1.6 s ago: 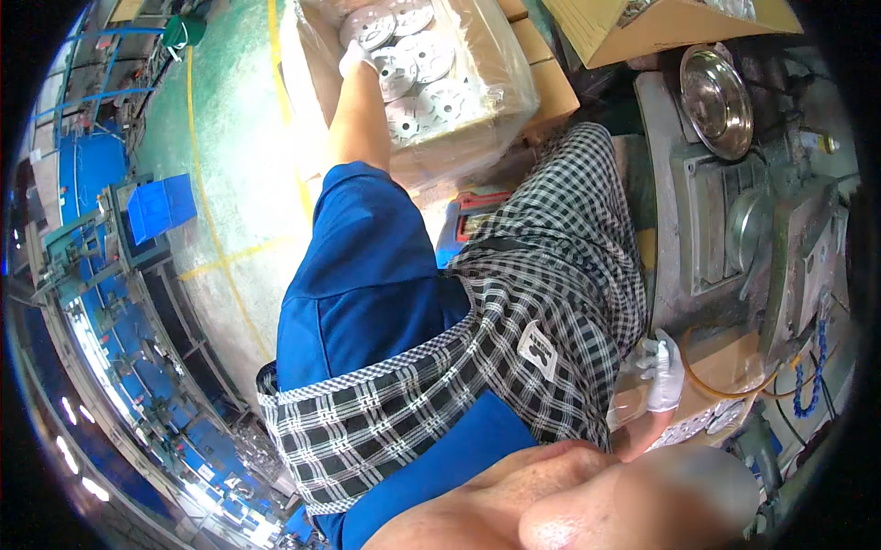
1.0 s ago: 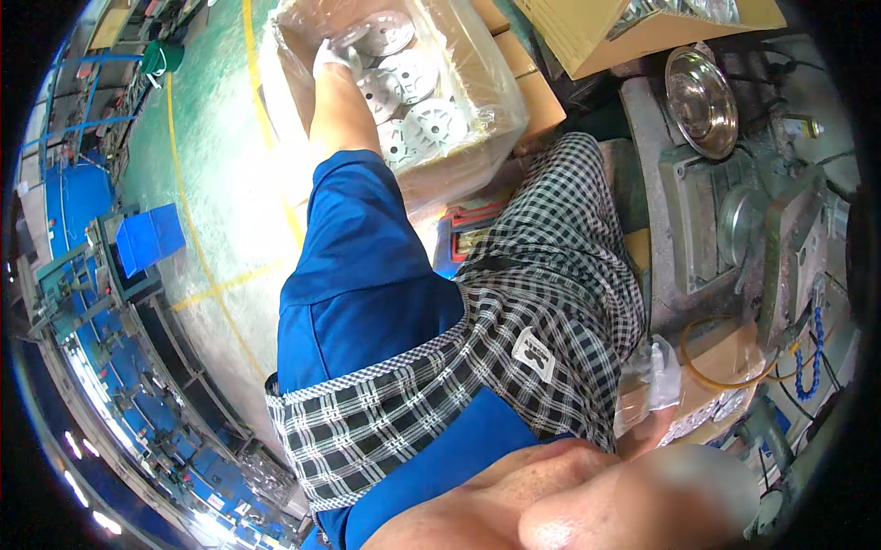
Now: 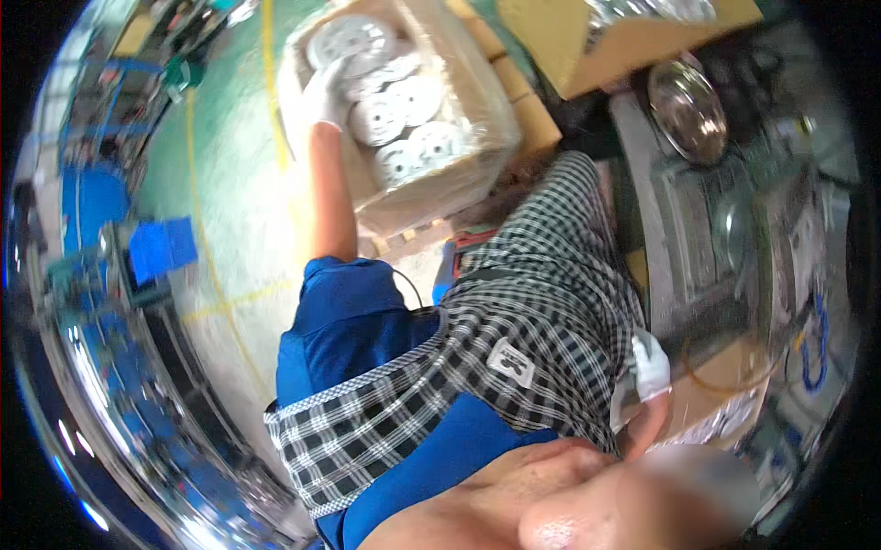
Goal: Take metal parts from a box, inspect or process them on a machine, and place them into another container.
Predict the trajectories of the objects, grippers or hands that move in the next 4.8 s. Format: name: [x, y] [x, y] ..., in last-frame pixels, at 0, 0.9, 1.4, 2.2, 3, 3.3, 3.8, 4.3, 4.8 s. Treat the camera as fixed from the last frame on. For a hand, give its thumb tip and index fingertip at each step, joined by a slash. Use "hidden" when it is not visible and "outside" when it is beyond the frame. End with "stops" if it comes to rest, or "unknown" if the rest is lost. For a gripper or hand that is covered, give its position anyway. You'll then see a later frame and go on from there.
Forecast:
round silver metal disc: [351, 45] [694, 266] [752, 204] [781, 185] [781, 178] stops
left hand: [351, 55]/[332, 39] [659, 246]/[714, 221] [774, 214]/[769, 156] [799, 201]/[776, 141] [796, 189]/[773, 138] [795, 188]/[772, 137] [794, 188]/[774, 140] [793, 184]/[771, 137] [793, 183]/[771, 134]
right hand: [634, 342]/[635, 333] [692, 305]/[690, 283] [689, 298]/[675, 282] [626, 304]/[623, 292] [599, 295]/[592, 290] [606, 296]/[594, 294] stops

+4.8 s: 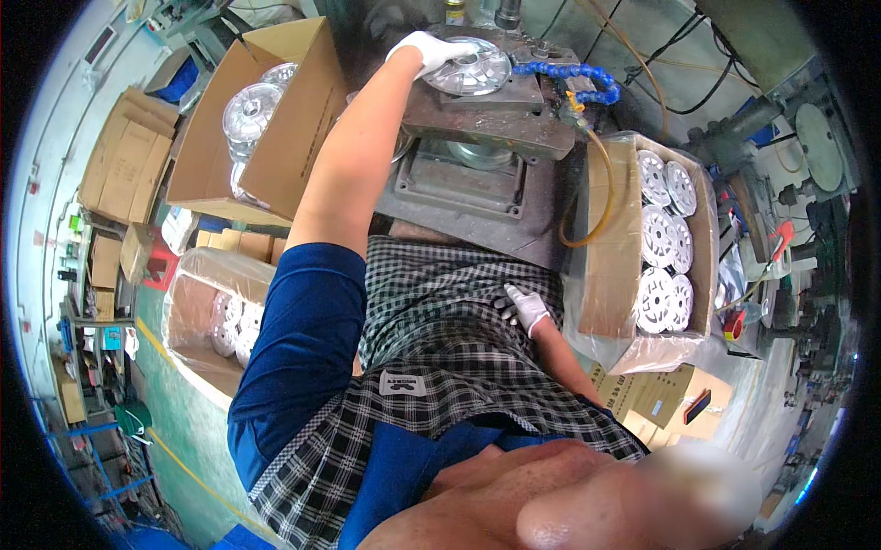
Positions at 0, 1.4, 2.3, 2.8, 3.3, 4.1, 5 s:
round silver metal disc: [467, 66] [491, 280] [677, 239] [677, 238] hidden hidden [673, 239]
round silver metal disc: hidden hidden hidden hidden [257, 342] [239, 330] [458, 212]
left hand: [473, 54]/[437, 56] [474, 249]/[485, 270] [313, 222]/[334, 227] [275, 236]/[297, 237] [253, 345]/[249, 342] [230, 330]/[234, 330] [417, 220]/[385, 157]
right hand: [507, 286]/[500, 294] [541, 289]/[537, 271] [687, 258]/[690, 267] [669, 249]/[681, 246] [548, 287]/[547, 277] [541, 274]/[536, 261] [494, 216]/[483, 210]

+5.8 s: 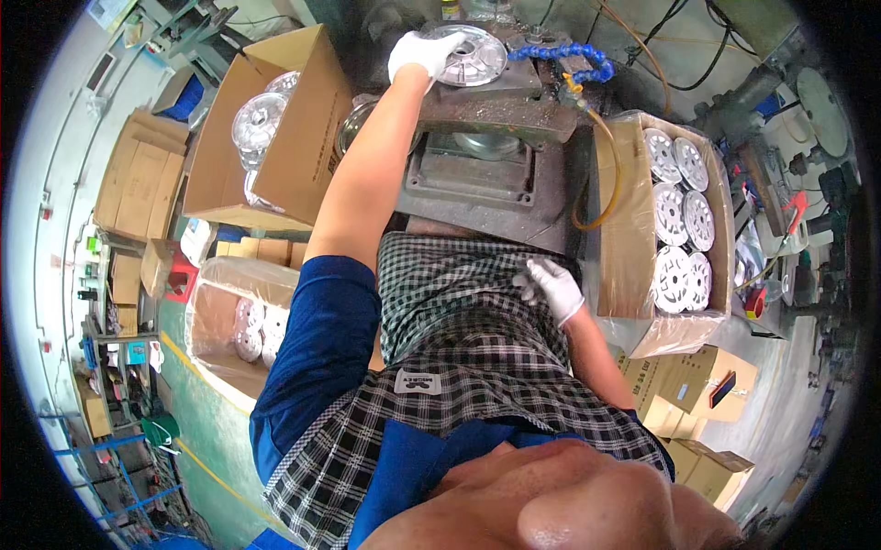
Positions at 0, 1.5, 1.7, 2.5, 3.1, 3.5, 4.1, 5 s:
right hand: [530, 263]/[523, 265] [510, 278]/[512, 273] [515, 282]/[516, 277] [514, 282]/[518, 277] [511, 276]/[505, 284] [518, 271]/[509, 281] stops

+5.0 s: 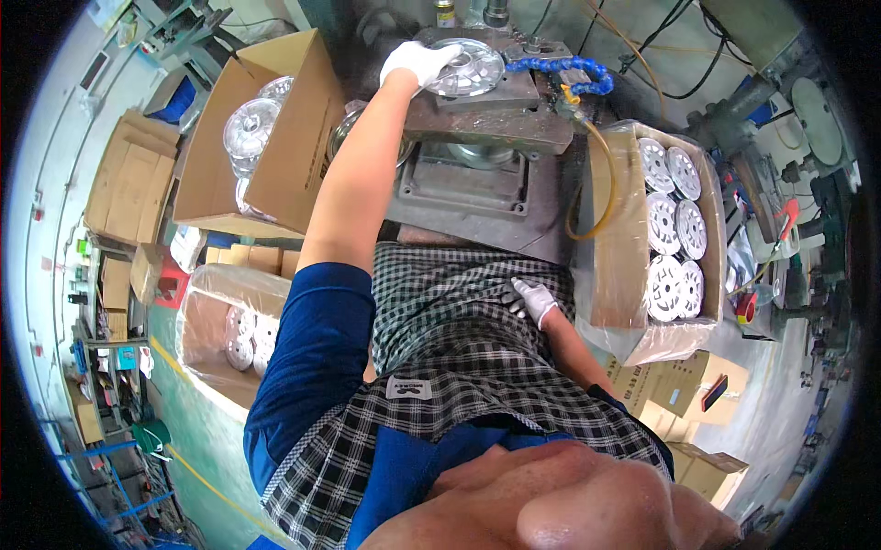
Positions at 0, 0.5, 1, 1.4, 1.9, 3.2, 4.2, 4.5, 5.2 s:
round silver metal disc: [463, 69] [455, 61] [416, 207] [564, 279] [697, 284] hidden hidden hidden hidden
round silver metal disc: hidden hidden hidden hidden hidden hidden [314, 347] [314, 344] [236, 342]
left hand: [460, 52]/[426, 59] [422, 31]/[412, 34] [385, 171]/[399, 169] [481, 233]/[492, 242] [428, 232]/[440, 255] [237, 278]/[249, 273] [287, 347]/[276, 348] [295, 344]/[285, 348] [212, 340]/[216, 327]
right hand: [515, 279]/[505, 289] [515, 277]/[506, 286] [518, 280]/[528, 248] [580, 281]/[581, 265] [714, 293]/[708, 297] [539, 306]/[539, 289] [526, 298]/[528, 285] [523, 293]/[524, 279] [500, 294]/[494, 260]

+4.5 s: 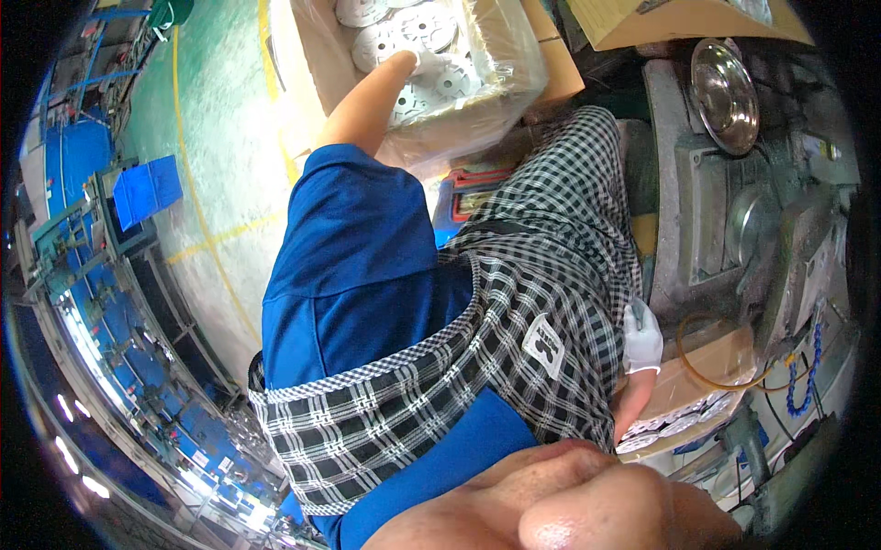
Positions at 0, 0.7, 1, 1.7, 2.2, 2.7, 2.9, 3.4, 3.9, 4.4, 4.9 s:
round silver metal disc: [447, 77] [441, 14] [685, 212] [712, 267] [753, 263] [806, 223] [805, 229] [804, 216] [803, 222] stops
left hand: [434, 57]/[415, 47] outside [708, 179]/[701, 174] [729, 283]/[746, 221] [771, 281]/[773, 237] [821, 246]/[821, 180] [819, 250]/[830, 173] [816, 233]/[805, 181] [815, 242]/[807, 186] stops
right hand: [630, 310]/[637, 299] [626, 290]/[651, 269] [663, 258]/[703, 247] [700, 308]/[707, 281] [730, 320]/[731, 295] [641, 302]/[637, 288] [637, 298]/[632, 287] [621, 275]/[615, 268] [623, 270]/[610, 261] stops

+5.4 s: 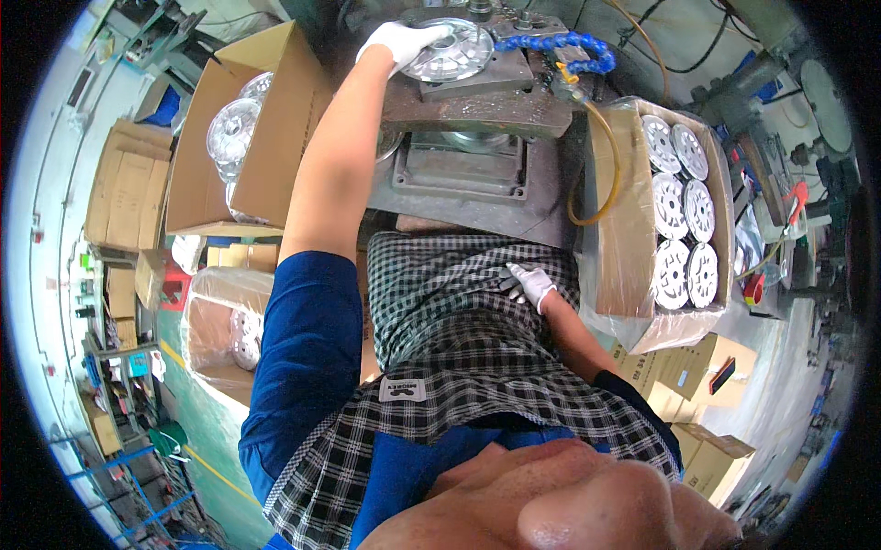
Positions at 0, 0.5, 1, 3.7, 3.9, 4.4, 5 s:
round silver metal disc: hidden hidden hidden hidden [329, 363] [329, 371] [255, 302]
left hand: [445, 37]/[417, 42] [446, 36]/[414, 40] [409, 14]/[396, 19] [239, 361]/[243, 365] [287, 351]/[286, 354] [301, 360]/[293, 362] [229, 319]/[232, 312]
right hand: [511, 264]/[502, 275] [512, 262]/[503, 272] [514, 262]/[504, 271] [511, 297]/[518, 301] [522, 285]/[531, 290] [520, 284]/[529, 277] [486, 276]/[483, 280]

